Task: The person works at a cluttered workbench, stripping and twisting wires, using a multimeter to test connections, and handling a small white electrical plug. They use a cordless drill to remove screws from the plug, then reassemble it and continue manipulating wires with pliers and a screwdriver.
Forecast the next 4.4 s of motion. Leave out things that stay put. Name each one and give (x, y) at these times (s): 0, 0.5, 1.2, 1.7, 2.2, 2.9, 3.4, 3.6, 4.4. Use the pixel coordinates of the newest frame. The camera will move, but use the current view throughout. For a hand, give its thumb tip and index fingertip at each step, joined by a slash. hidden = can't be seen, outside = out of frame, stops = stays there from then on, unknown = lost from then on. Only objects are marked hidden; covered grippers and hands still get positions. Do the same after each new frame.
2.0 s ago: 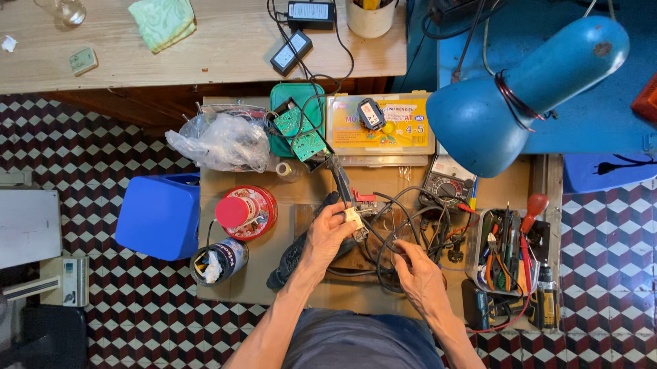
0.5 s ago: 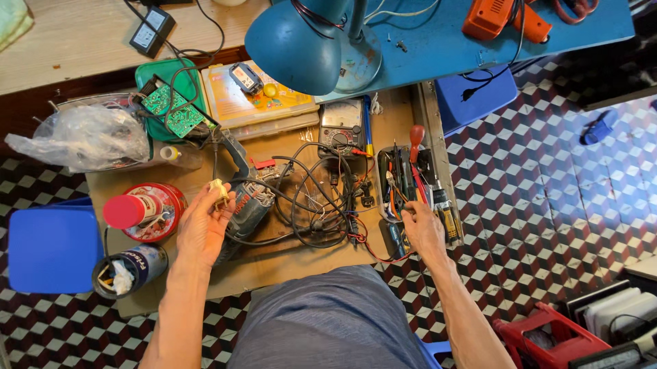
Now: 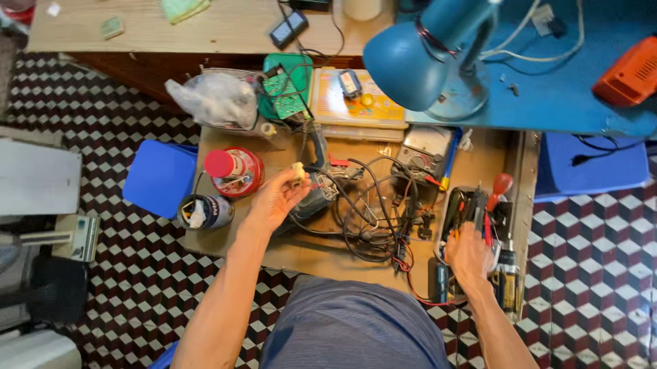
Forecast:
small white electrical plug: (298, 171) (303, 173) (306, 178) (312, 173) (311, 182) (294, 177) (294, 175) (293, 175) (313, 183)
orange-handled pliers: (455, 232) (462, 226) (324, 193) (315, 166) (326, 173) (301, 171) (304, 172) (305, 172) (424, 232)
left hand: (290, 171)/(296, 169) (297, 168)/(304, 169) (301, 175)/(310, 175) (311, 172)/(318, 181) (308, 183)/(306, 183) (288, 177)/(300, 176) (290, 175)/(301, 177) (290, 174)/(301, 174) (312, 191)/(315, 179)
right hand: (450, 238)/(463, 235) (463, 226)/(455, 220) (329, 202)/(327, 203) (308, 177)/(306, 174) (325, 177)/(324, 182) (313, 184)/(316, 176) (313, 184)/(318, 181) (310, 182)/(326, 184) (416, 234)/(430, 244)

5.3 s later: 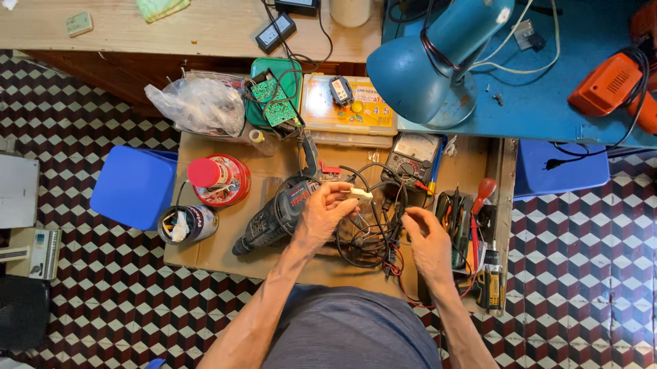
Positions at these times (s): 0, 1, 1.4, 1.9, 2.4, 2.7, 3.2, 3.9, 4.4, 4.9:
small white electrical plug: (359, 194) (362, 175) (355, 181) (353, 184) (348, 193) (329, 198) (326, 206) (322, 225) (351, 219) (319, 198)
yellow and black cordless drill: (489, 287) (489, 287) (489, 287) (489, 287) (489, 287) (489, 287) (489, 287) (516, 272) (561, 299) (528, 353)
left hand: (353, 200)/(351, 185) (365, 185)/(359, 168) (362, 188)/(358, 168) (359, 190)/(353, 168) (352, 199)/(348, 184) (321, 193)/(329, 195) (317, 201)/(326, 202) (313, 221)/(322, 220) (342, 213)/(351, 217) (308, 195)/(316, 193)
right hand: (407, 219)/(411, 212) (376, 186)/(370, 177) (371, 184)/(364, 178) (369, 187)/(362, 180) (384, 226)/(384, 215) (483, 286)/(479, 280) (476, 289)/(469, 289) (469, 263)/(468, 262) (505, 275)/(514, 280) (489, 299)/(503, 288)

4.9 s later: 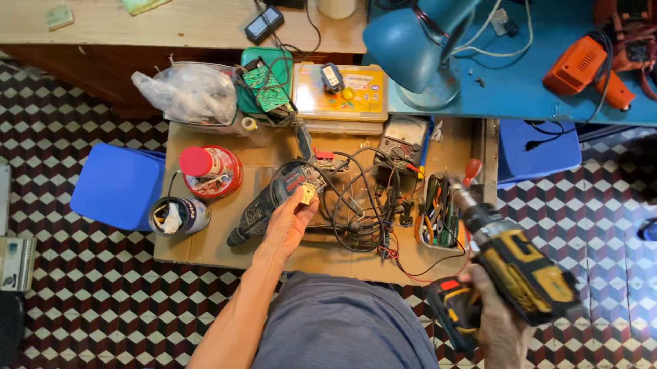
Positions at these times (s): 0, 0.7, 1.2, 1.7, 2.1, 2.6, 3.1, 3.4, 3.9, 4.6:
small white electrical plug: (308, 194) (303, 193) (310, 195) (310, 198) (312, 213) (309, 256) (313, 270) (323, 276) (332, 276) (329, 267)
yellow and black cordless drill: (503, 282) (356, 245) (356, 237) (359, 230) (350, 231) (325, 263) (345, 290) (354, 305) (369, 322) (373, 324)
left hand: (298, 190)/(305, 190) (293, 192)/(302, 193) (300, 196)/(309, 195) (301, 199)/(310, 197) (303, 212)/(312, 211) (300, 255)/(310, 256) (305, 267)/(315, 269) (320, 271)/(326, 276) (330, 270)/(331, 274) (325, 274)/(329, 263)
right hand: (471, 273)/(483, 263) (363, 262)/(370, 234) (362, 249)/(365, 230) (361, 246)/(364, 233) (353, 249)/(357, 242) (336, 285)/(335, 260) (343, 311)/(351, 291) (347, 324)/(354, 316) (352, 331)/(358, 333) (354, 330)/(359, 337)

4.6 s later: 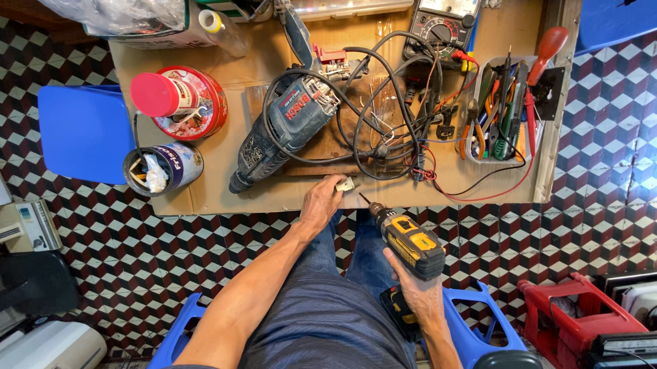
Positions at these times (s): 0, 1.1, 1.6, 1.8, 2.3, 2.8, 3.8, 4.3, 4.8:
small white electrical plug: (345, 184) (328, 188) (401, 179) (442, 161) (477, 148) (465, 126) (414, 98) (415, 81) (411, 79)
yellow and black cordless drill: (411, 251) (497, 284) (560, 250) (580, 213) (536, 166) (591, 164) stops
left hand: (341, 192)/(344, 179) (326, 197)/(321, 181) (397, 192)/(394, 168) (435, 178)/(425, 152) (467, 160)/(442, 127) (450, 146)/(444, 114) (397, 99)/(407, 90) (392, 75)/(409, 81) (401, 77)/(406, 76)
right hand: (386, 254)/(391, 260) (483, 274)/(485, 255) (573, 239)/(558, 224) (586, 202)/(567, 189) (523, 158)/(510, 159) (509, 150)/(504, 121) (437, 80)/(415, 82) (448, 70)/(425, 70) (444, 72)/(424, 69)

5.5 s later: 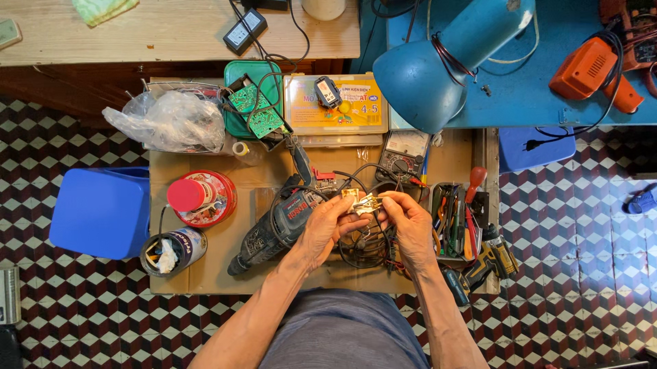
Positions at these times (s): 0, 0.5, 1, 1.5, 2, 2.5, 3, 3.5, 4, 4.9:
small white electrical plug: (360, 202) (359, 204) (350, 192) (338, 161) (504, 122) (549, 89) stops
brass plug pin: (378, 204) (378, 206) (397, 215) (406, 219) (455, 238) (497, 200) (439, 215) (403, 239) (387, 241) (344, 210)
left hand: (348, 196)/(364, 196) (351, 200)/(363, 198) (340, 190)/(352, 187) (330, 167)/(341, 162) (480, 134)/(472, 134) (500, 117)/(492, 98) (433, 220)/(436, 209) (391, 242)/(394, 236) (379, 243)/(378, 236) (334, 213)/(337, 209)
right hand: (387, 201)/(380, 195) (388, 208)/(382, 201) (409, 220)/(403, 212) (420, 227)/(413, 219) (467, 243)/(458, 238) (506, 207)/(495, 203) (451, 213)/(440, 210) (421, 236)/(414, 224) (402, 241)/(399, 226) (480, 251)/(476, 249)

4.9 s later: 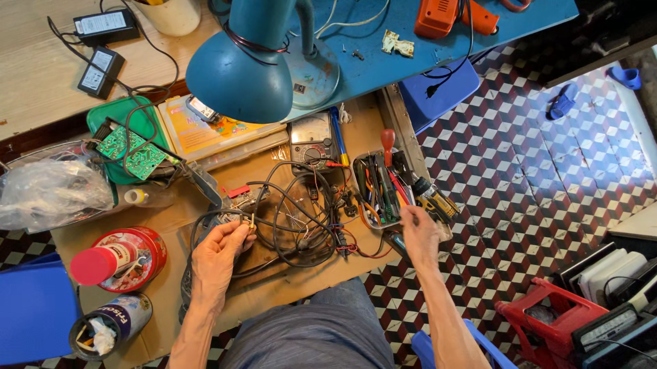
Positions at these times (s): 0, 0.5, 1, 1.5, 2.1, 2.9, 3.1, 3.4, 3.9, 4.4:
yellow and black cordless drill: (433, 206) (428, 206) (457, 227) (366, 294) (288, 321) (286, 321) (286, 324) (290, 321) (291, 321) (300, 315)
brass plug pin: (251, 222) (257, 218) (231, 213) (222, 210) (202, 215) (204, 211) (206, 210) (206, 209) (212, 208) (222, 207)
left hand: (240, 230)/(245, 224) (246, 223)/(253, 217) (219, 221)/(229, 218) (206, 215)/(223, 210) (186, 217)/(208, 215) (188, 213)/(213, 209) (192, 211)/(217, 207) (192, 212)/(216, 207) (197, 211)/(218, 209) (210, 213)/(222, 205)
right hand: (408, 212)/(407, 210) (429, 220)/(433, 223) (438, 230)/(446, 227) (365, 279)/(372, 241) (306, 290)/(306, 264) (309, 288)/(309, 261) (306, 292)/(306, 267) (310, 287)/(310, 275) (313, 289)/(312, 261) (318, 287)/(320, 254)

